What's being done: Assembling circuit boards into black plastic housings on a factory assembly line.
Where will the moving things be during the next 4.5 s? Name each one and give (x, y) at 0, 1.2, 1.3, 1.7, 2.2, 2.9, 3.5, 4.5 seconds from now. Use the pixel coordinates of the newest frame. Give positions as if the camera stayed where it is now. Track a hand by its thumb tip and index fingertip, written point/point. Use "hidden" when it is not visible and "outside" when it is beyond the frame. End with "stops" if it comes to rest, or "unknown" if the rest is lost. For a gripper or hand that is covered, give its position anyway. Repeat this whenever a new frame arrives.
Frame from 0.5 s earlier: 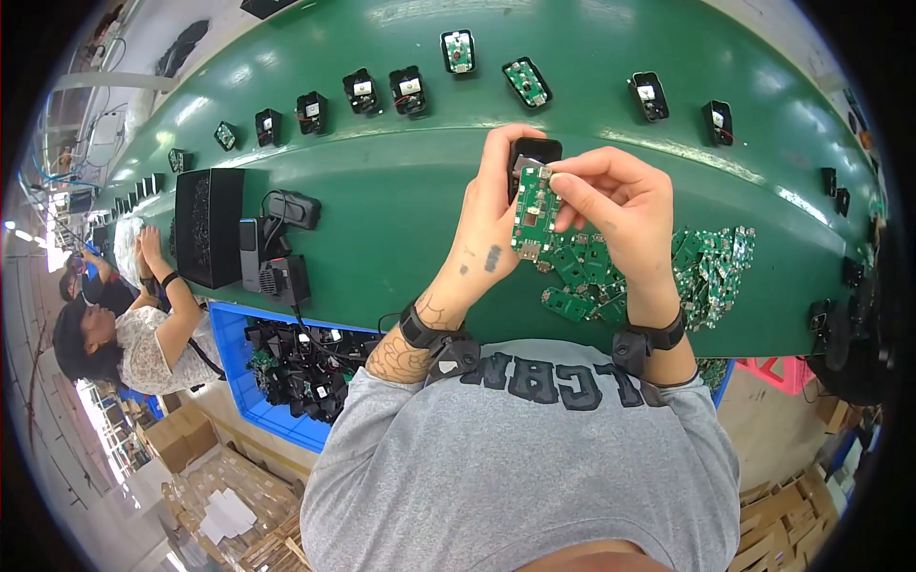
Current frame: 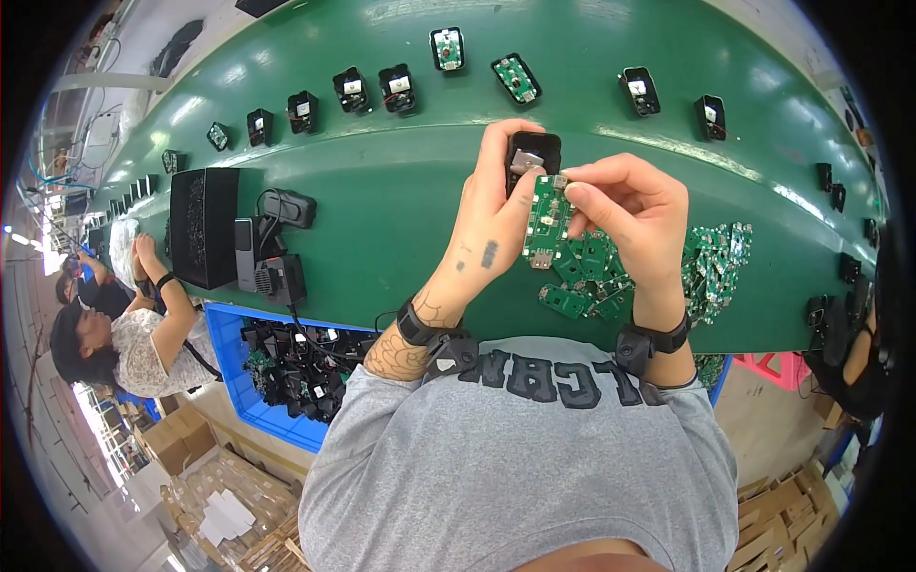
green circuit board: (548, 222) (584, 191) (586, 191) (590, 190) (600, 199) (583, 164) (602, 192) hidden
black plastic housing: (532, 166) (584, 187) (586, 189) (589, 186) (601, 196) (582, 165) (600, 193) (597, 188)
left hand: (535, 172)/(533, 132) (601, 223)/(578, 122) (601, 215)/(580, 118) (601, 211)/(585, 118) (605, 209)/(596, 136) (592, 179)/(572, 122) (581, 193)/(576, 146) (598, 204)/(603, 160)
right hand: (574, 189)/(569, 176) (590, 178)/(585, 130) (588, 176)/(577, 130) (595, 189)/(584, 134) (608, 196)/(597, 145) (598, 198)/(611, 161) (627, 185)/(605, 177) (616, 217)/(612, 218)

